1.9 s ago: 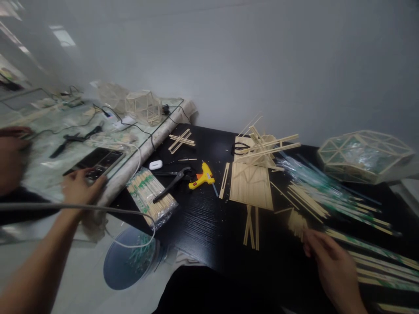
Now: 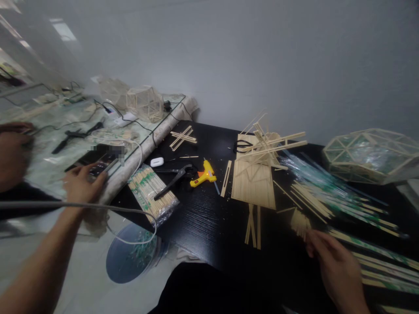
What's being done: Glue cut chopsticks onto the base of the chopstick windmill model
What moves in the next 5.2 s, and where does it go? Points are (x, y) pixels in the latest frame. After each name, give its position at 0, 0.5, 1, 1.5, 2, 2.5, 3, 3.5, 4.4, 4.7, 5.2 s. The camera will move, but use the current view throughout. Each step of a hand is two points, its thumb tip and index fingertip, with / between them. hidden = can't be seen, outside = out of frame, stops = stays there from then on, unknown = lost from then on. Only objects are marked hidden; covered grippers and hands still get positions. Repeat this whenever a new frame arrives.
left hand: (107, 169)/(97, 164) (95, 168)/(88, 167) (204, 284)/(200, 275) (255, 213)/(251, 215) (256, 220)/(264, 217) (255, 220)/(257, 217) (254, 219)/(262, 213) (257, 223)/(262, 210) (262, 241)/(262, 214) (260, 241)/(262, 212) (254, 215)/(253, 215)
right hand: (307, 232)/(305, 232) (306, 229)/(305, 233) (276, 227)/(273, 223) (267, 222)/(260, 216) (267, 222)/(258, 214) (268, 222)/(261, 215) (266, 226)/(263, 216) stops

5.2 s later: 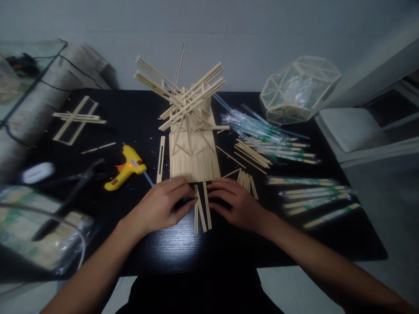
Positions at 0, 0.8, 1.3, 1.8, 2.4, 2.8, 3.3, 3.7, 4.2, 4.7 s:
left hand: (194, 200)/(194, 199) (200, 202)/(198, 203) (200, 205)/(206, 199) (201, 203)/(202, 195) (200, 229)/(206, 196) (202, 234)/(207, 197) (207, 237)/(210, 197) (205, 231)/(209, 197) (209, 232)/(212, 196) (209, 228)/(210, 197)
right hand: (209, 203)/(206, 198) (207, 211)/(200, 201) (208, 211)/(205, 203) (208, 210)/(204, 203) (220, 207)/(214, 203) (213, 201)/(209, 201) (215, 218)/(210, 210) (214, 218)/(210, 210) (214, 231)/(208, 213) (212, 228)/(208, 213)

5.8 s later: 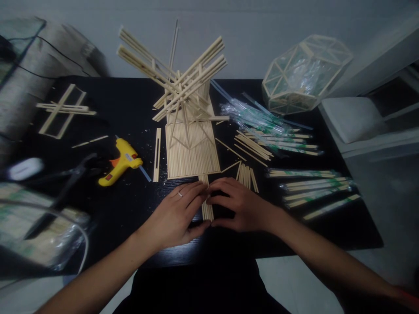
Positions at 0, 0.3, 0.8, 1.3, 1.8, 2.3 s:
left hand: (209, 221)/(211, 195) (208, 222)/(212, 195) (205, 219)/(211, 196) (204, 219)/(213, 197) (204, 217)/(213, 194) (191, 196)/(197, 188)
right hand: (210, 223)/(209, 205) (210, 222)/(209, 206) (210, 222)/(209, 208) (210, 222)/(209, 208) (209, 222)/(207, 207) (252, 151)/(248, 150)

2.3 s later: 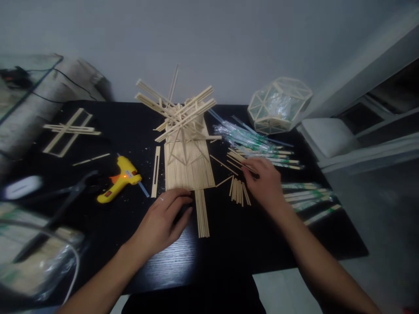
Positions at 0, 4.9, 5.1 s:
right hand: (243, 166)/(239, 165) (235, 168)/(227, 163) (235, 170)/(229, 169)

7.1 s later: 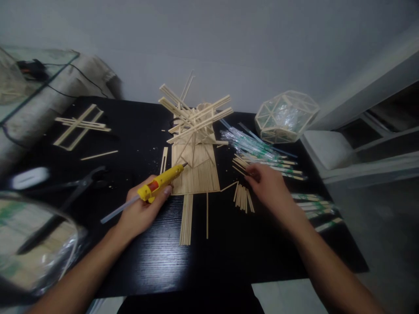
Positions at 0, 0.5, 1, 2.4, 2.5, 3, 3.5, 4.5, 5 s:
yellow hot glue gun: (160, 181) (163, 183) (167, 185) (172, 186) (172, 186) (169, 186) (174, 198) (171, 202) (175, 204)
single cut chopstick: (242, 172) (239, 174) (213, 206) (205, 228) (205, 226) (205, 218) stops
left hand: (170, 187)/(169, 188) (171, 189)/(170, 191) (175, 190)/(173, 193) (178, 192)/(177, 193) (177, 192)/(176, 193) (177, 190)/(174, 192) (183, 203)/(177, 201) (177, 209)/(173, 212) (180, 209)/(173, 216)
right hand: (246, 177)/(243, 174) (243, 183)/(237, 179) (216, 211)/(208, 202) (201, 224)/(198, 210) (201, 222)/(198, 208) (205, 247)/(201, 217) (201, 244)/(199, 220) stops

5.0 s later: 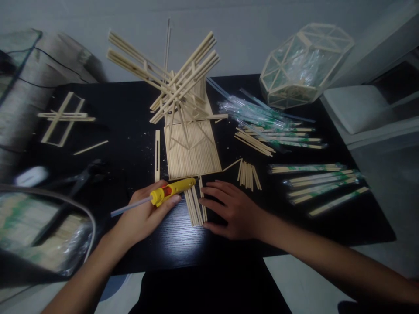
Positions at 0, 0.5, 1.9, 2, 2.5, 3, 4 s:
left hand: (177, 194)/(172, 202) (179, 193)/(175, 197) (180, 195)/(177, 196) (180, 197)/(178, 197) (181, 194)/(181, 193) (183, 201)/(180, 203) (180, 201)/(178, 204)

